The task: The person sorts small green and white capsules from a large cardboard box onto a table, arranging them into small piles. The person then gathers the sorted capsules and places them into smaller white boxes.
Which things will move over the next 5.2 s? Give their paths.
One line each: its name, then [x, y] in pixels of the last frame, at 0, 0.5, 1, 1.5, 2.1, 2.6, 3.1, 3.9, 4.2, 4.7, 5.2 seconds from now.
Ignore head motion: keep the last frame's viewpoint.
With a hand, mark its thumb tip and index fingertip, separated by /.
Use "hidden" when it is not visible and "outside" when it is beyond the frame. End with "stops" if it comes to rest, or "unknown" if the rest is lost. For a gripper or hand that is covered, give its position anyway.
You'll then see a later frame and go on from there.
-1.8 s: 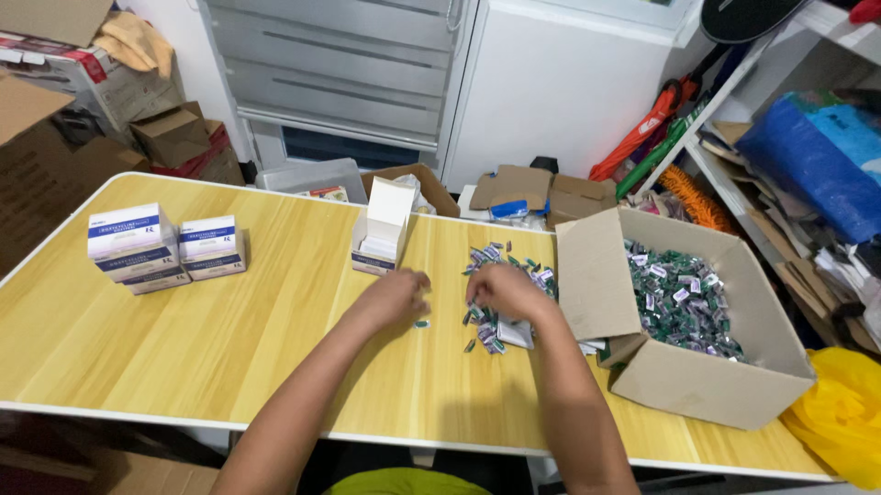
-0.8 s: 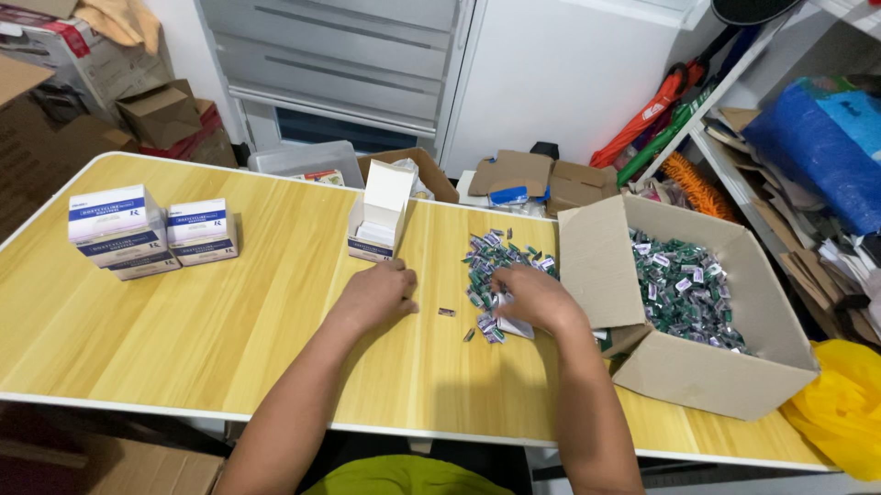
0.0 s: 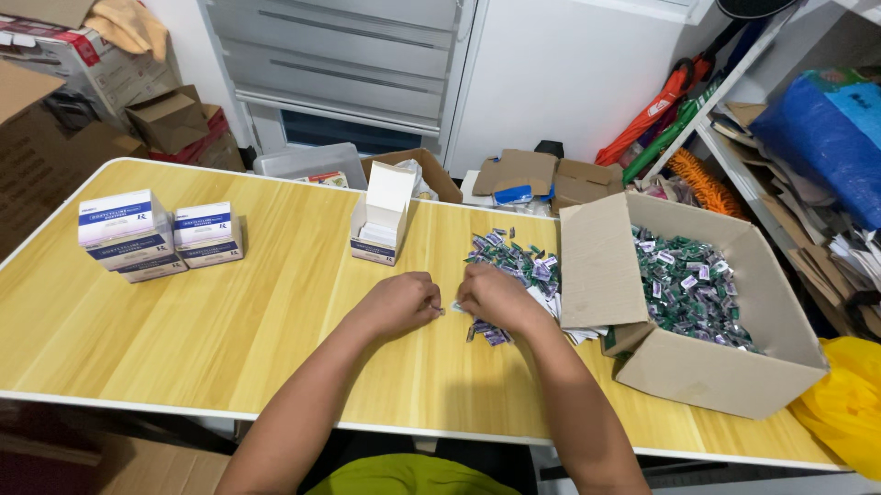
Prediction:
green capsule blister: hidden hidden [400, 306] [357, 297] [303, 284] stops
green capsule blister: hidden hidden [396, 314] [357, 303] [308, 290] stops
green capsule blister: hidden hidden hidden hidden hidden hidden [439, 308] hidden hidden [379, 298] [379, 298]
green capsule blister: hidden hidden hidden hidden hidden hidden hidden hidden [461, 318] [437, 323] [408, 328]
dark foil capsule blister: hidden hidden hidden hidden hidden hidden hidden hidden [463, 325] [439, 327] [395, 347]
left hand: [435, 313]/[431, 308] [440, 319]/[442, 312] [395, 327]/[412, 290] [330, 277]/[335, 273] [389, 285]/[390, 287] [465, 339]/[448, 323] [403, 308]/[402, 299] [418, 293]/[421, 279] [420, 297]/[424, 280] [371, 266]/[377, 261] [323, 292]/[333, 272]
right hand: [466, 305]/[464, 301] [486, 317]/[476, 306] [450, 292]/[454, 290] [451, 290]/[454, 291] [481, 285]/[480, 279] [488, 285]/[488, 279] [443, 309]/[442, 301] [476, 312]/[481, 302] [487, 302]/[487, 303] [452, 321]/[448, 318] [398, 349]/[398, 323]

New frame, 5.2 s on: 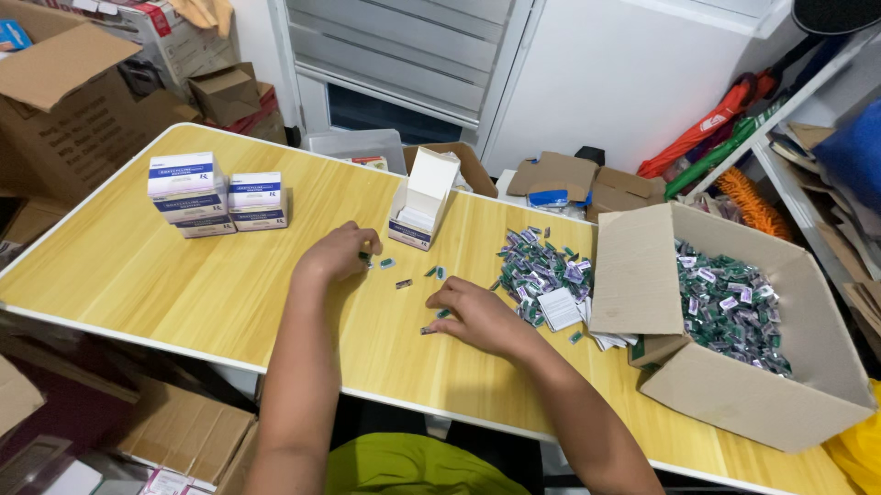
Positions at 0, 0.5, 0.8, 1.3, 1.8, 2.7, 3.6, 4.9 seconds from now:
dark foil capsule blister: [403, 283] [401, 286] [393, 276] [380, 261] stops
green capsule blister: [442, 313] [437, 317] [437, 317] [437, 317] [437, 317] [328, 267] stops
dark foil capsule blister: [427, 330] [425, 332] [425, 332] [425, 332] [425, 332] [334, 274] stops
left hand: [360, 271]/[372, 252] [401, 297]/[391, 261] [384, 272]/[382, 256] [435, 277]/[434, 279] [416, 296]/[430, 273] [327, 276]/[332, 266] [489, 282]/[493, 280] [393, 303]/[387, 302]
right hand: [431, 332]/[433, 308] [433, 325]/[436, 307] [444, 316]/[448, 299] [458, 302]/[463, 286] [465, 299]/[466, 286] [464, 299]/[465, 286] [534, 272]/[529, 264] [452, 297]/[446, 295]

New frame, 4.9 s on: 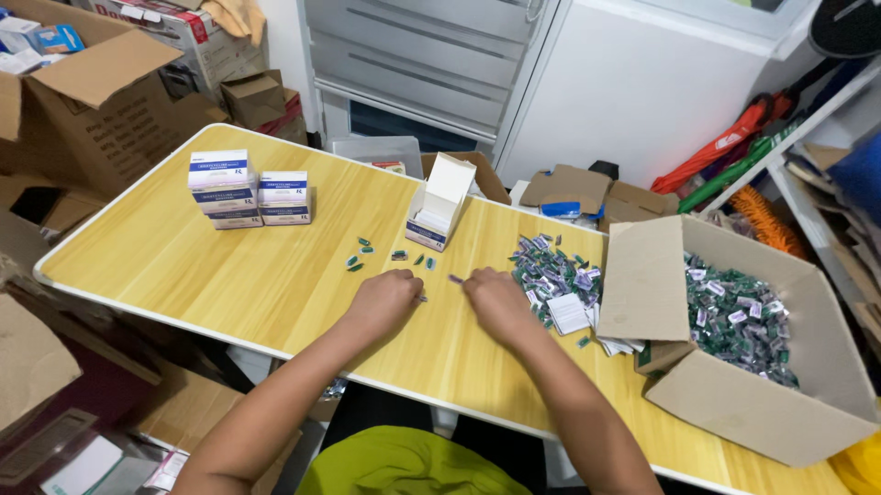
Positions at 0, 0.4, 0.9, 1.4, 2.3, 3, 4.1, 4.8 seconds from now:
purple-backed capsule blister: [421, 297] [425, 296] [411, 284] [390, 277] stops
left hand: [417, 298]/[411, 297] [424, 300]/[420, 295] [407, 288]/[408, 285] [370, 261]/[370, 255] [400, 269]/[407, 263] [362, 286]/[370, 279] [366, 244]/[355, 221] [362, 244]/[367, 240]
right hand: [474, 296]/[468, 294] [451, 290]/[441, 281] [452, 292]/[441, 278] [450, 298]/[440, 284] [446, 301]/[438, 293] stops

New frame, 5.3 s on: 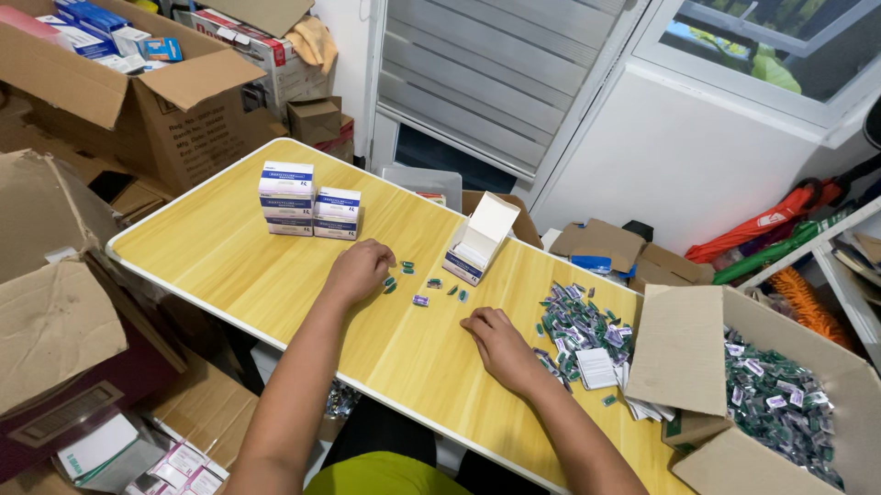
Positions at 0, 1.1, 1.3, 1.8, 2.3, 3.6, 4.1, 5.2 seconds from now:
purple-backed capsule blister: [420, 300] [420, 300] [420, 300] [420, 300] [423, 299] [383, 282] stops
left hand: [383, 261]/[388, 263] [425, 293]/[443, 291] [418, 284]/[432, 272] [391, 297]/[392, 275] [422, 303]/[421, 295] [393, 255]/[396, 249] [393, 254]/[398, 249] [456, 280]/[452, 280]

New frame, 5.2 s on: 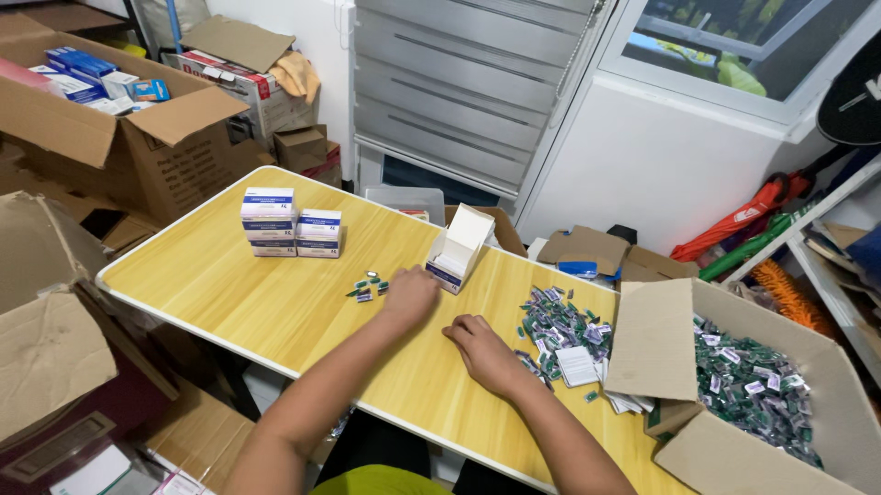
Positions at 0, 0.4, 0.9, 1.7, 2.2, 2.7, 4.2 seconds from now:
left hand: [432, 290]/[430, 290] [392, 268]/[381, 257] [394, 279]/[390, 273] [467, 304]/[464, 303] [463, 311]/[461, 305] [443, 299]/[448, 289] [455, 328]/[458, 314]
right hand: [457, 344]/[446, 331] [457, 343]/[447, 330] [483, 332]/[472, 322] [525, 320]/[522, 310] [492, 304]/[490, 295] [470, 314]/[468, 302] [501, 328]/[500, 323]

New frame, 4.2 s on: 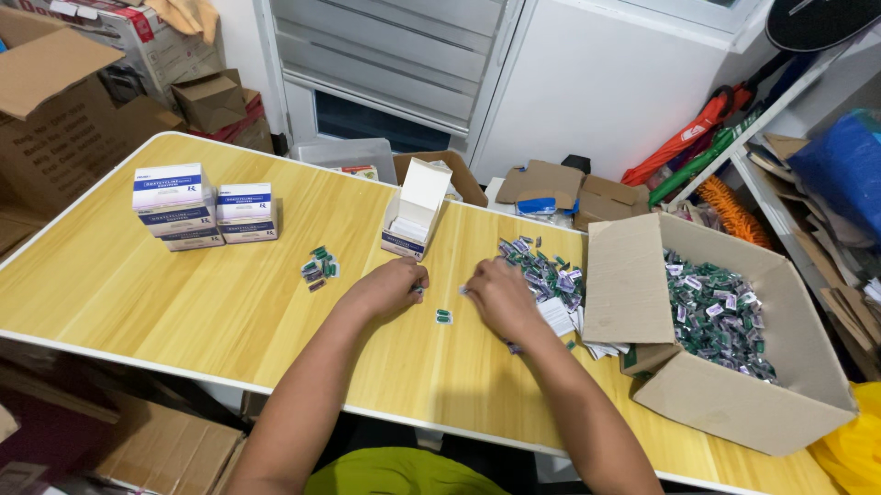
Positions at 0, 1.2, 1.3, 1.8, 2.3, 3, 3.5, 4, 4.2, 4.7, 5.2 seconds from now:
left hand: [418, 302]/[419, 287] [418, 283]/[429, 277] [420, 286]/[431, 278] [420, 281]/[425, 277] [410, 282]/[413, 275] [436, 278]/[435, 268] [438, 284]/[436, 276] [456, 316]/[452, 315] [451, 308]/[442, 303] [406, 305]/[402, 288] [410, 295]/[408, 279]
right hand: [468, 297]/[466, 291] [479, 282]/[481, 265] [473, 282]/[476, 268] [447, 285]/[456, 271] [434, 293]/[430, 282] [491, 301]/[488, 290] [486, 290]/[486, 282] [481, 298]/[483, 293] [473, 307]/[473, 303] [470, 316]/[469, 304] [468, 321]/[466, 310]

